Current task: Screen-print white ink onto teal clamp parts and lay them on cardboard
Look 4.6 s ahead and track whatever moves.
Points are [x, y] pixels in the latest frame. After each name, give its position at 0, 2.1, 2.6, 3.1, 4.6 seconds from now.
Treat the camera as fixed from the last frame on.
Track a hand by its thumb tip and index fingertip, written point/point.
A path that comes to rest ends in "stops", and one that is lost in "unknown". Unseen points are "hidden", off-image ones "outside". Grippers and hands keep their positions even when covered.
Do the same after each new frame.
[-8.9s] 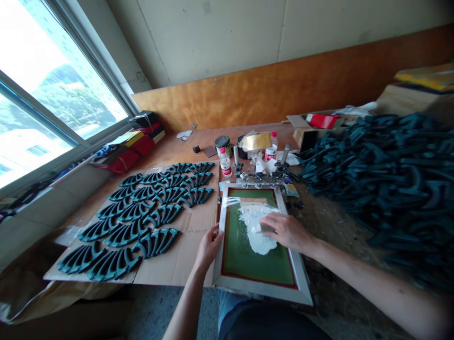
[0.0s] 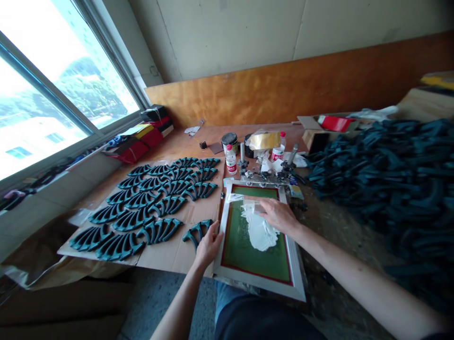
yellow-edged printing screen with green mesh: [257, 235] [273, 163] [273, 163] [259, 236] [273, 174]
small ink squeegee: [255, 208] hidden hidden [263, 195] hidden
left hand: [222, 232]/[218, 222] [185, 237]/[191, 251] [198, 175]/[208, 173] [216, 226]/[217, 219] [202, 168]/[215, 170]

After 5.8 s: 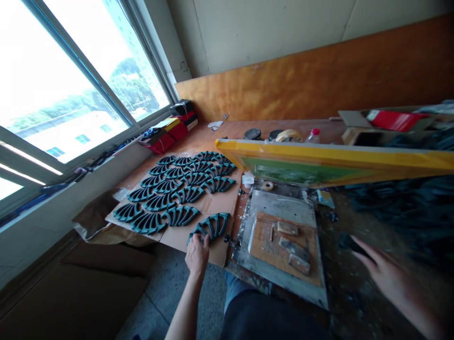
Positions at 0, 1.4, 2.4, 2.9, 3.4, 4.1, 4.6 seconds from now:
yellow-edged printing screen with green mesh: [309, 164] [311, 168] [272, 237] [272, 237] [297, 166] [268, 163] [291, 160]
small ink squeegee: hidden hidden [285, 247] [277, 212] hidden hidden hidden
teal clamp part: [225, 223] hidden [227, 200] stops
teal clamp part: [218, 224] hidden [221, 200] stops
teal clamp part: [212, 226] hidden [215, 200] stops
teal clamp part: [205, 230] hidden [209, 201] stops
teal clamp part: [196, 234] hidden [202, 204] stops
teal clamp part: hidden [278, 238] hidden hidden [286, 235] [216, 222] [218, 232]
teal clamp part: hidden hidden hidden hidden hidden outside [281, 235]
left hand: [209, 235]/[204, 237] [224, 171]/[230, 169] [237, 225]/[236, 218] [238, 222]/[234, 215] [225, 159]/[237, 164] [221, 226]/[219, 235] [224, 163]/[236, 167]

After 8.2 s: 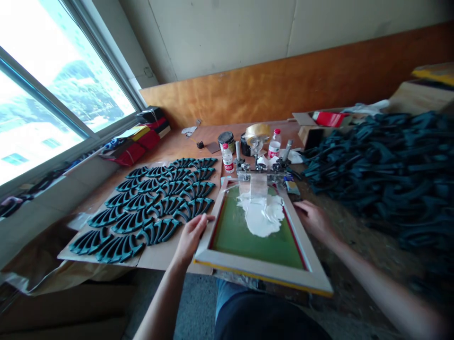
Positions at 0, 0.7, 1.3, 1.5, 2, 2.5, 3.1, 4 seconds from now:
yellow-edged printing screen with green mesh: [255, 225] [255, 230] [260, 215] [269, 165] [246, 159] [246, 159] [267, 167] [254, 230]
small ink squeegee: [259, 185] [259, 224] [258, 180] hidden hidden hidden hidden [264, 228]
teal clamp part: hidden hidden hidden [265, 228] [229, 238] hidden hidden [185, 248]
teal clamp part: hidden hidden hidden hidden hidden [354, 222] [264, 227] hidden
left hand: [206, 214]/[213, 214] [219, 233]/[216, 224] [205, 202]/[214, 202] [197, 165]/[212, 167] [224, 239]/[232, 244] unknown
right hand: [288, 210]/[282, 206] [271, 231]/[266, 236] [281, 180]/[280, 174] [278, 214]/[284, 215] [272, 231]/[269, 229] [338, 220]/[343, 221] [278, 232]/[266, 225] [272, 231]/[268, 236]

